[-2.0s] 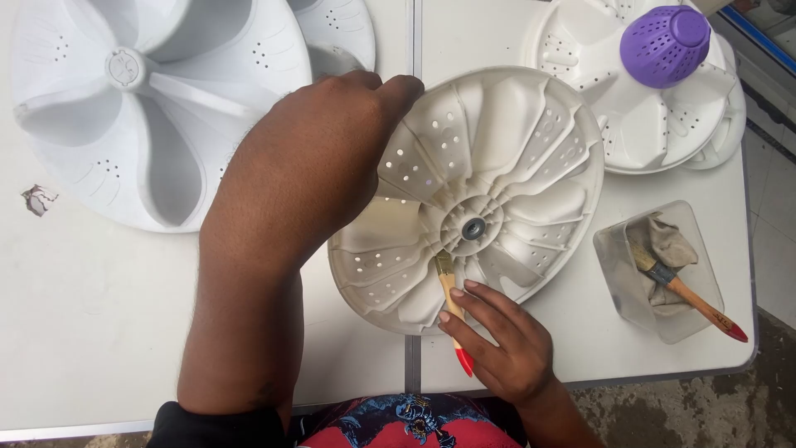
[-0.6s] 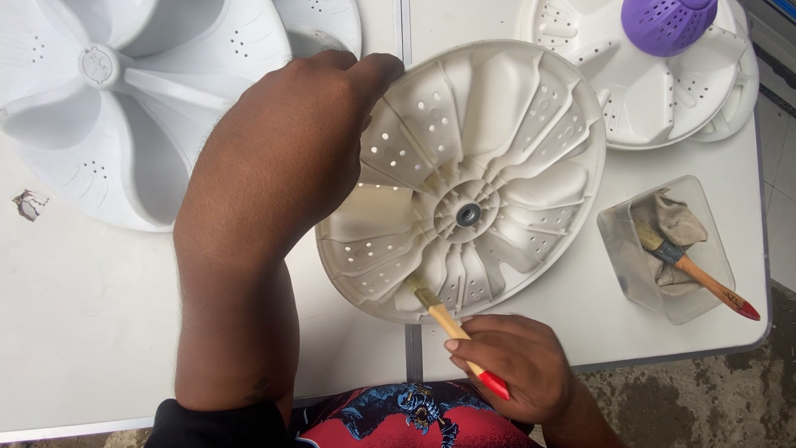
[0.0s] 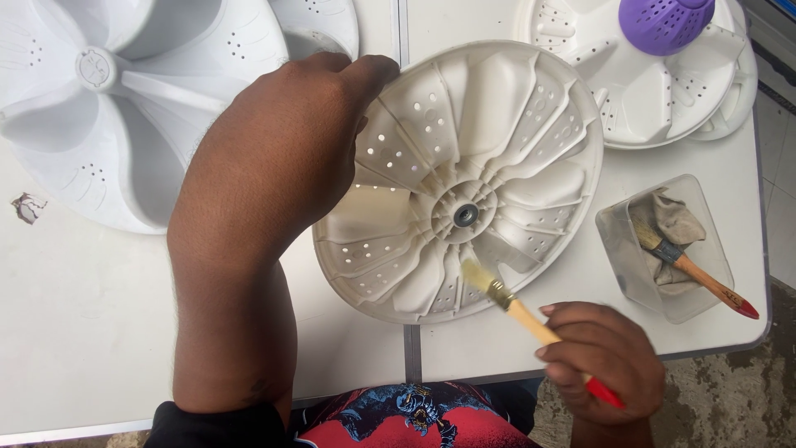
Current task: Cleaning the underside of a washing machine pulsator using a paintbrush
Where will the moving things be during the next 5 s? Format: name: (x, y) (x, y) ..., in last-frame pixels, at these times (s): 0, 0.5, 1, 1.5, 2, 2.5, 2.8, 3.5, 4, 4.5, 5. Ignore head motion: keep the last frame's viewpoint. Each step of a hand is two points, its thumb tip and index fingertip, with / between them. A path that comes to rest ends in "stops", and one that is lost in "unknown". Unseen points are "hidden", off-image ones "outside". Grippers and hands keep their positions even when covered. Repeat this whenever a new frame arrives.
pale wooden paintbrush with gold ferrule and red tip: (539, 330) (569, 319) (514, 291) (554, 313) (535, 314) (523, 296) (518, 291) (516, 285) (525, 294) stops
left hand: (320, 127)/(369, 101) (339, 111)/(369, 70) (339, 107)/(371, 72) (335, 118)/(376, 77) (335, 116)/(370, 78) (336, 118)/(378, 74) (338, 120)/(375, 79) (316, 118)/(360, 92) (322, 107)/(361, 80) (321, 108)/(361, 80) (320, 105)/(361, 72)
right hand: (551, 370)/(546, 351) (580, 339)/(576, 324) (512, 322)/(513, 298) (560, 329)/(558, 323) (529, 325)/(534, 331) (519, 302)/(530, 318) (515, 297)/(523, 308) (510, 302)/(517, 303) (517, 317)/(524, 303) (525, 299)/(527, 299) (518, 316)/(526, 302)

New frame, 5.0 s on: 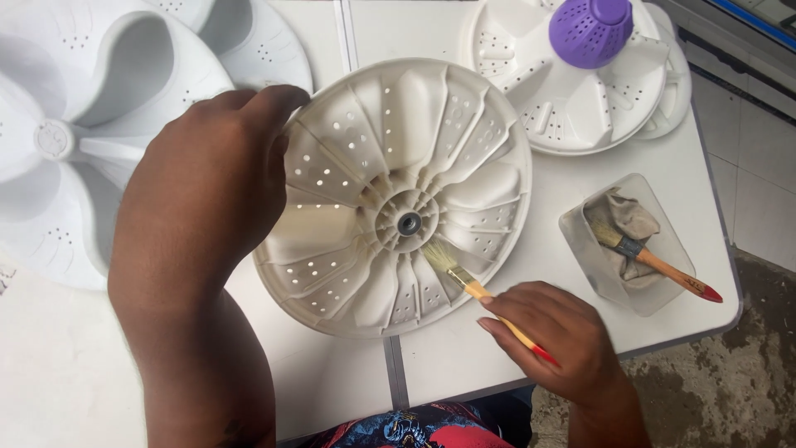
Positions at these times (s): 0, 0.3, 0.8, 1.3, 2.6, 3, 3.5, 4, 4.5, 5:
pale wooden paintbrush with gold ferrule and red tip: (489, 301) (535, 302) (549, 305) (559, 302) (538, 206) (559, 204) (540, 196) (531, 167) (490, 151) (464, 117)
left hand: (255, 143)/(295, 109) (265, 142)/(290, 110) (251, 149)/(301, 123) (253, 152)/(300, 117) (249, 168)/(304, 117) (246, 170)/(301, 115) (246, 169)/(304, 108) (256, 169)/(316, 98) (263, 156)/(328, 83) (272, 152)/(337, 88)
right hand: (483, 323)/(487, 307) (526, 317)/(534, 310) (544, 319)/(546, 313) (555, 323)/(557, 309) (531, 210)/(536, 202) (554, 211)/(572, 200) (535, 215)/(555, 196) (527, 191)/(546, 174) (488, 176)/(503, 151) (452, 141)/(462, 110)

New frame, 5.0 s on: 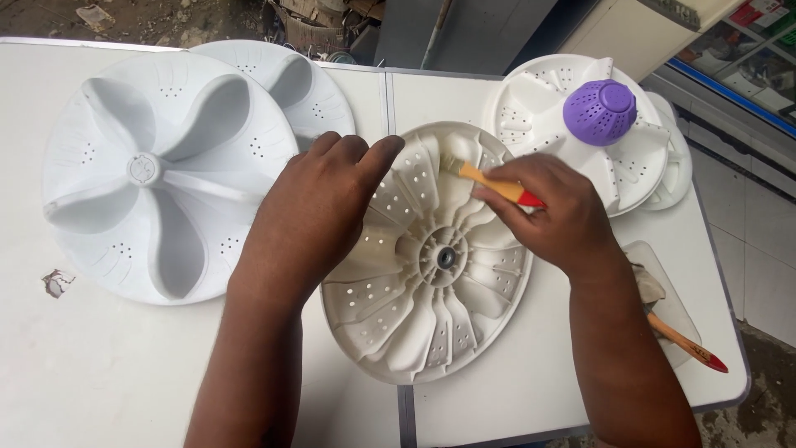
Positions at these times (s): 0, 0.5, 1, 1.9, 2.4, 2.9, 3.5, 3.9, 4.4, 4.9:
cream ribbed washing machine pulsator: (432, 254) (428, 255) (428, 259) (433, 256) (434, 254) (432, 253) (424, 255) (419, 257) (416, 256) (404, 258)
pale wooden paintbrush with gold ferrule and red tip: (490, 182) (495, 204) (502, 205) (476, 214) (511, 277) (438, 285) (545, 314) (457, 274) (444, 283) (419, 274)
left hand: (326, 197)/(388, 151) (330, 197)/(385, 157) (324, 198)/(382, 156) (324, 202)/(381, 162) (337, 196)/(379, 158) (329, 201)/(373, 171) (323, 201)/(369, 172) (315, 207)/(360, 184) stops
right hand: (478, 200)/(489, 176) (476, 196)/(489, 202) (502, 190)/(505, 201) (463, 202)/(492, 223) (511, 282)/(517, 283) (426, 298)/(441, 296) (607, 366)/(594, 329) (469, 292)/(467, 283) (448, 302)/(459, 309) (408, 279)/(461, 296)

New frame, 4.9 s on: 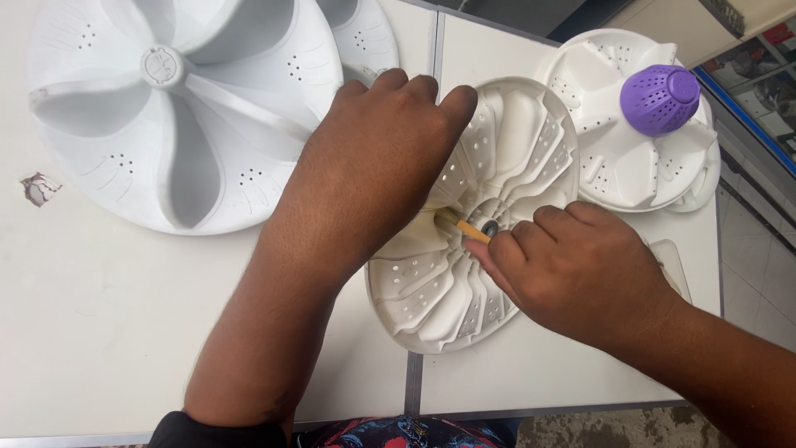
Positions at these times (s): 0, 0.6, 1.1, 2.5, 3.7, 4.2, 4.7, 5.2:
cream ribbed washing machine pulsator: (476, 218) (485, 219) (482, 223) (483, 230) (494, 231) (487, 251) (497, 241) (492, 235)
pale wooden paintbrush with gold ferrule and red tip: (483, 238) (495, 245) (485, 244) (462, 227) (578, 291) (594, 349) (630, 319) (596, 328)
left hand: (402, 135)/(439, 126) (399, 138)/(446, 126) (411, 140)/(448, 129) (413, 163)/(445, 131) (390, 153)/(442, 140) (457, 188)/(438, 120) (417, 295)/(365, 223) (424, 273)/(407, 237)
right hand: (468, 242)/(529, 267) (502, 254)/(515, 248) (512, 245)/(519, 269) (509, 233)/(487, 232) (598, 328)/(598, 304) (610, 374)/(611, 347) (670, 327)/(655, 317) (629, 334)/(615, 322)

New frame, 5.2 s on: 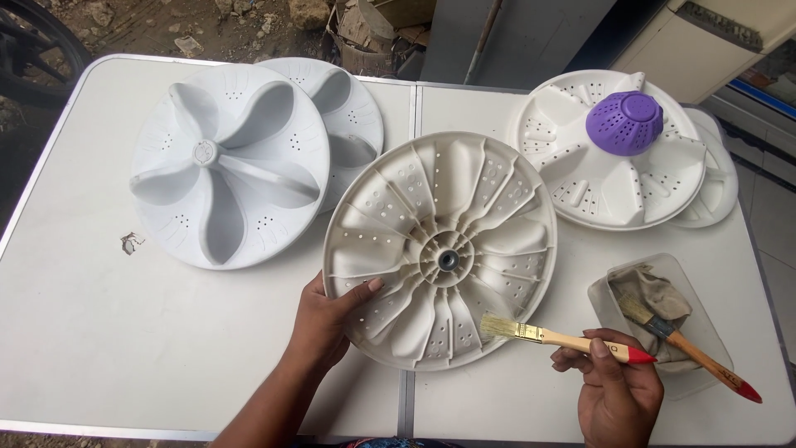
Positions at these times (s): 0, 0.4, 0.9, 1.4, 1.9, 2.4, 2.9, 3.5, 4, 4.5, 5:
cream ribbed washing machine pulsator: (442, 253) (442, 152) (429, 177) (410, 178) stops
pale wooden paintbrush with gold ferrule and red tip: (568, 341) (563, 319) (441, 323) (398, 281) (378, 281) (366, 287) (446, 326) (367, 298) (364, 287) (367, 298) (360, 297)
left hand: (379, 286)/(373, 260) (368, 236)/(359, 209) (367, 241)/(361, 221) (289, 233)/(358, 195) (296, 229)/(341, 257) (308, 214)/(360, 211) (302, 212)/(353, 201) (304, 212)/(353, 204) (306, 211)/(354, 204) (302, 210)/(350, 201) (304, 210)/(354, 207)
right hand: (599, 344)/(588, 335) (588, 348)/(588, 325) (458, 361)/(451, 336) (416, 317)/(408, 288) (396, 311)/(390, 282) (384, 303)/(375, 285) (465, 341)/(457, 325) (380, 314)/(372, 301) (377, 307)/(370, 291) (378, 320)/(375, 305) (372, 325)/(362, 303)

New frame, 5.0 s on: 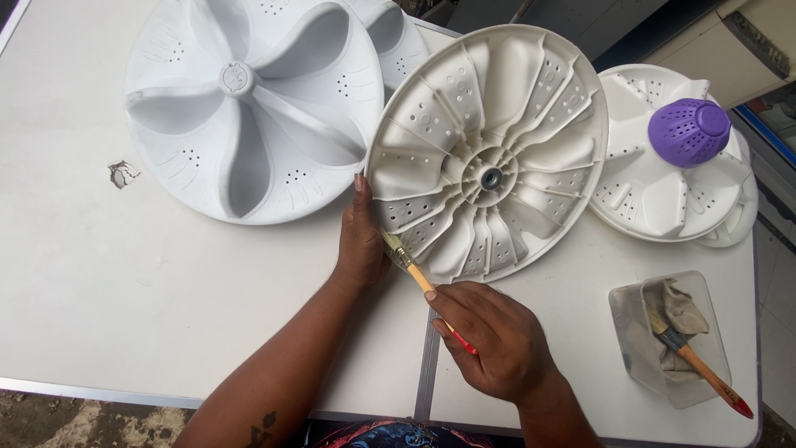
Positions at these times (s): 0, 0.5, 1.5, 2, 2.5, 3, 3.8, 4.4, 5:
pale wooden paintbrush with gold ferrule and red tip: (428, 290) (420, 265) (478, 255) (471, 260) (449, 252) (517, 239) (486, 254) (492, 230) (561, 257)
right hand: (440, 323)/(432, 298) (427, 300)/(422, 271) (513, 277)/(492, 262) (505, 287)/(490, 267) (499, 264)/(471, 249) (543, 268)/(535, 252) (517, 271)/(499, 256) (507, 237)/(492, 229) (607, 272)/(580, 261)

